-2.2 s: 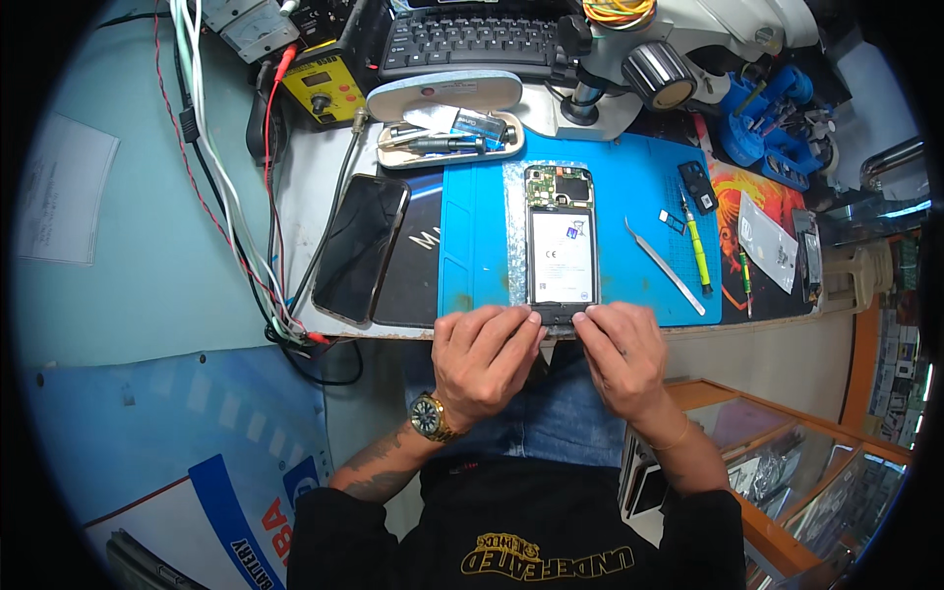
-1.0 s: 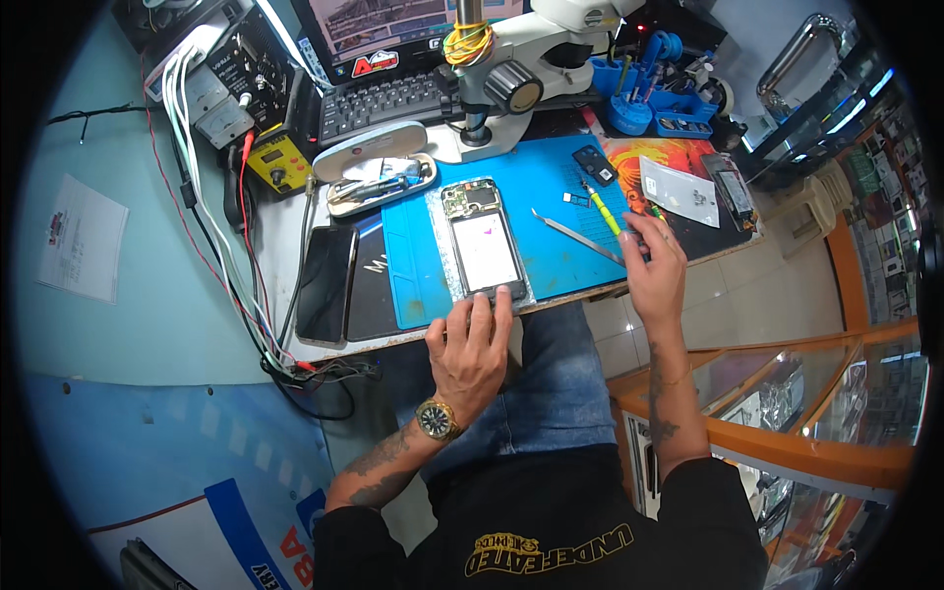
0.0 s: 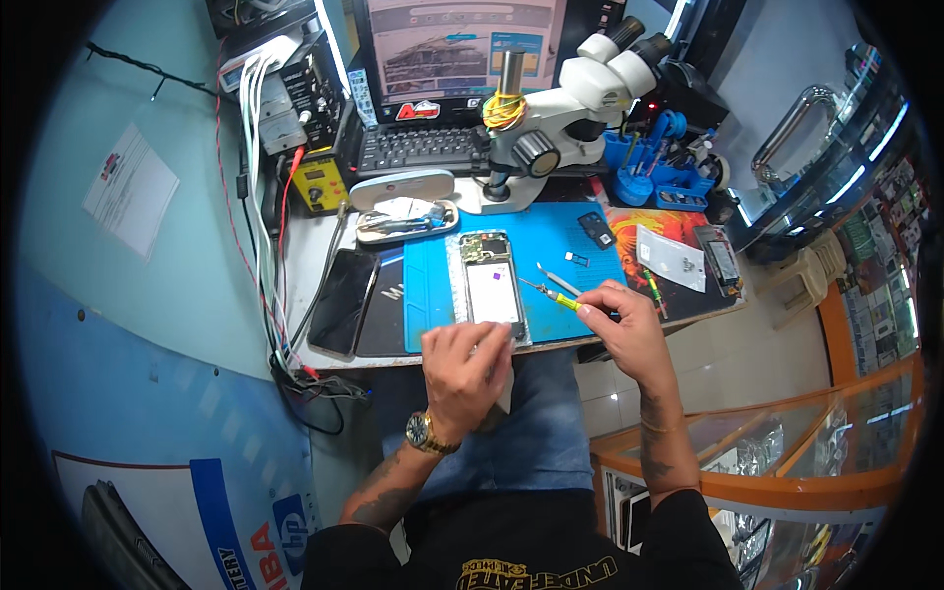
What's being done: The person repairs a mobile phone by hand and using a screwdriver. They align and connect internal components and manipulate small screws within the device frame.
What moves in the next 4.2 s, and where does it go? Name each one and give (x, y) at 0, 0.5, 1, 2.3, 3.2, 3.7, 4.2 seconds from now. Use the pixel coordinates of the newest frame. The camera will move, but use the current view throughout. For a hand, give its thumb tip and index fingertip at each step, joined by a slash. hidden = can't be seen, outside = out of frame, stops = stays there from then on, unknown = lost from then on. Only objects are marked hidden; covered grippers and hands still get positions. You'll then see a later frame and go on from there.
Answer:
yellow-green precision screwdriver: (568, 302) (535, 312) (525, 297) (537, 312) (530, 307) (527, 308) hidden
left hand: (506, 346)/(507, 322) (486, 320)/(487, 304) (474, 308)/(474, 301) (461, 322)/(475, 322) (508, 359)/(520, 338) (509, 362)/(524, 338) (501, 359)/(516, 344)
right hand: (580, 309)/(579, 304) (547, 314)/(545, 310) (537, 295)/(536, 282) (553, 321)/(539, 263) (549, 322)/(510, 269) (541, 327)/(504, 273) (501, 315)/(503, 296)

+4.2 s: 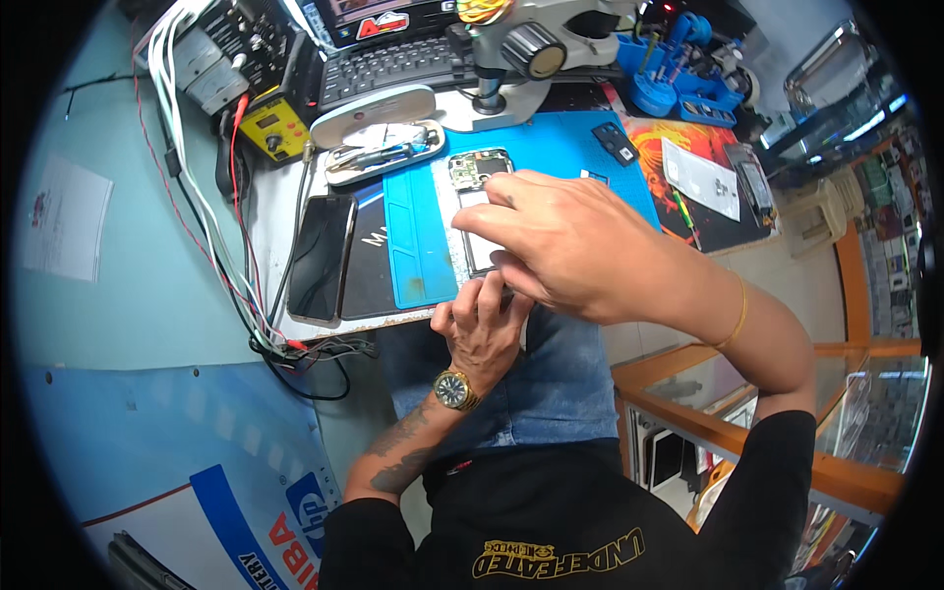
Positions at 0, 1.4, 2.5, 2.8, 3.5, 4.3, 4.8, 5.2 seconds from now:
yellow-green precision screwdriver: hidden hidden (512, 249) (555, 212) (542, 231) (515, 254) (520, 268) (558, 254)
left hand: (510, 299)/(526, 282) (484, 305)/(507, 277) (495, 313)/(482, 277) (489, 268)/(480, 240) (492, 264)/(484, 250) (402, 265)/(410, 252) (411, 264)/(424, 253) (466, 286)/(458, 245)
right hand: (504, 258)/(504, 234) (477, 257)/(482, 235) (514, 231)/(509, 207) (573, 182)/(555, 174) (563, 191)/(557, 216) (534, 269)/(541, 250) (541, 287)/(540, 277) (594, 258)/(593, 243)

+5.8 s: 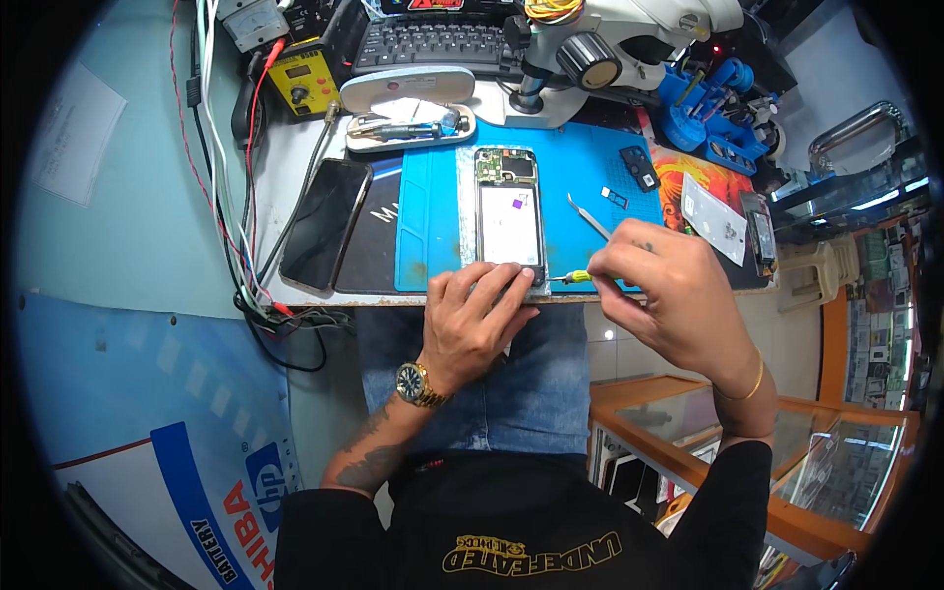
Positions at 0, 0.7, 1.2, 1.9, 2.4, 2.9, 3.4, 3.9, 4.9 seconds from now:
yellow-green precision screwdriver: (581, 276) (575, 275) (573, 275) hidden hidden hidden hidden hidden (618, 249)
left hand: (525, 308)/(527, 274) (514, 304)/(528, 273) (509, 301)/(526, 279) (509, 299)/(531, 280) (489, 293)/(507, 282) (489, 293)/(516, 274) (495, 292)/(517, 275) (505, 293)/(522, 276) (541, 283)/(541, 257)
right hand: (604, 284)/(604, 273) (596, 285)/(598, 271) (593, 281)/(597, 274) (573, 266)/(554, 223) (545, 290)/(535, 249) (560, 291)/(548, 257) (557, 287)/(552, 254) (567, 288)/(552, 256) (641, 263)/(640, 199)

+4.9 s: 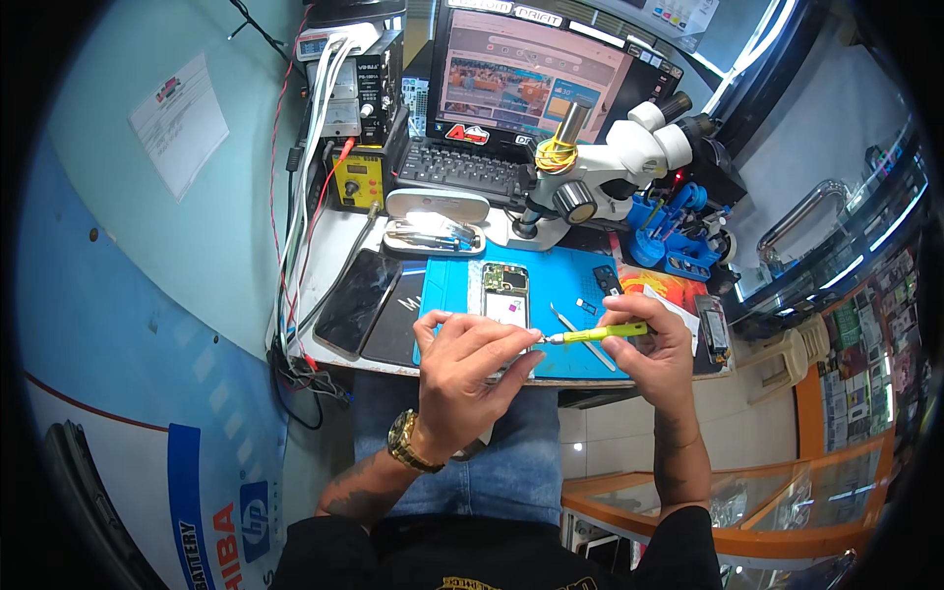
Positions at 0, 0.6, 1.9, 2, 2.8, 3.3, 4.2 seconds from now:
yellow-green precision screwdriver: (587, 335) (562, 350) (557, 355) (556, 356) (554, 360) (553, 365) (550, 345)
left hand: (533, 359)/(535, 337) (515, 364)/(516, 357) (505, 365)/(512, 353) (504, 365)/(511, 354) (490, 362)/(489, 352) (499, 370)/(503, 364) (466, 340)/(463, 333)
right hand: (604, 346)/(603, 301) (571, 356)/(570, 310) (567, 363)/(565, 318) (566, 363)/(564, 318) (565, 368)/(566, 336) (563, 369)/(562, 335) (567, 344)/(564, 318)

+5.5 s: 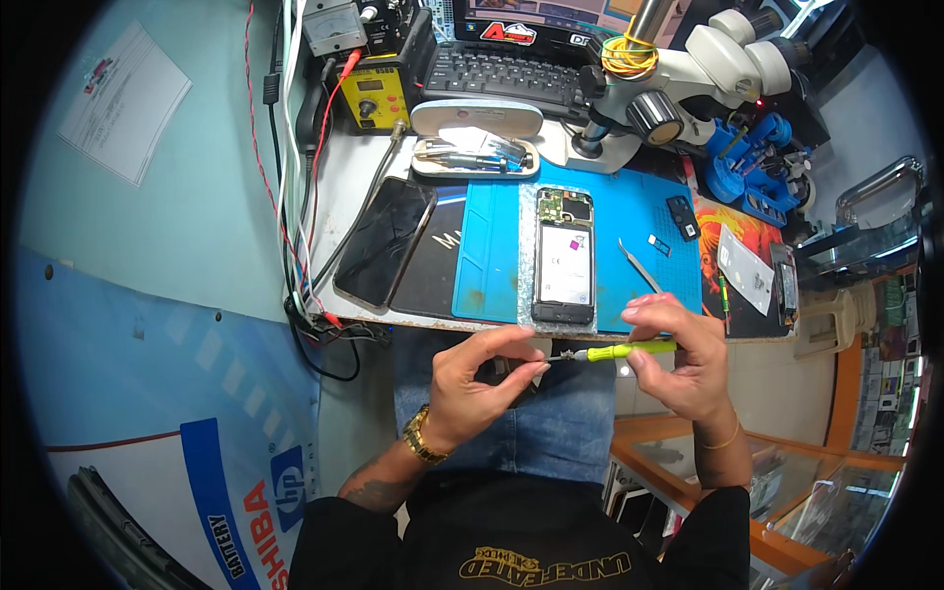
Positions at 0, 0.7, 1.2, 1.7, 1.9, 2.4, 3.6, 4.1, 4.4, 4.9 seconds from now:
yellow-green precision screwdriver: (609, 351) (577, 295) (551, 302) (556, 290) (560, 291) (553, 296) (569, 287) (552, 298) (637, 291) (593, 353)
left hand: (541, 366)/(530, 325) (571, 369)/(559, 301) (571, 363)/(561, 302) (570, 361)/(560, 297) (569, 370)/(559, 307) (571, 362)/(560, 296) (569, 364)/(556, 298) (568, 365)/(556, 298) (563, 370)/(559, 331) (540, 369)/(538, 330)
right hand: (630, 356)/(624, 318) (581, 315)/(558, 263) (571, 311)/(541, 273) (561, 302)/(538, 270) (564, 303)/(542, 269) (566, 302)/(536, 267) (548, 291)/(547, 272) (563, 292)/(548, 266) (667, 290)/(650, 282) (636, 329)/(606, 346)

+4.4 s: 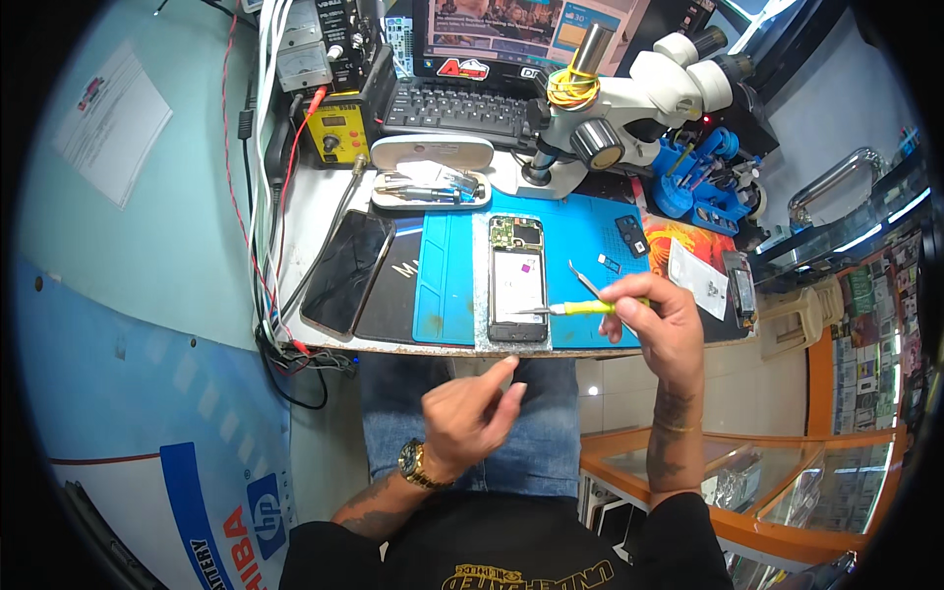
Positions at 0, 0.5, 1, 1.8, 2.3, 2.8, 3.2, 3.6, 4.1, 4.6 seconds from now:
yellow-green precision screwdriver: (583, 307) (548, 370) (542, 376) (539, 391) (554, 387) (556, 391) (556, 391) (565, 384) (586, 324) (580, 325)
left hand: (520, 387)/(512, 349) (497, 386)/(492, 350) (485, 384)/(483, 365) (477, 391)/(476, 388) (473, 366)/(485, 375) (478, 371)/(487, 386) (481, 372)/(486, 387) (467, 369)/(494, 358) (506, 365)/(523, 336) (507, 359)/(521, 338)
right hand: (612, 303)/(595, 298) (588, 344)/(561, 362) (555, 376)/(548, 370) (551, 390)/(545, 387) (570, 399)/(578, 380) (574, 400)/(582, 377) (571, 403)/(576, 380) (583, 390)/(588, 362) (602, 336)/(610, 322) (595, 337)/(601, 324)

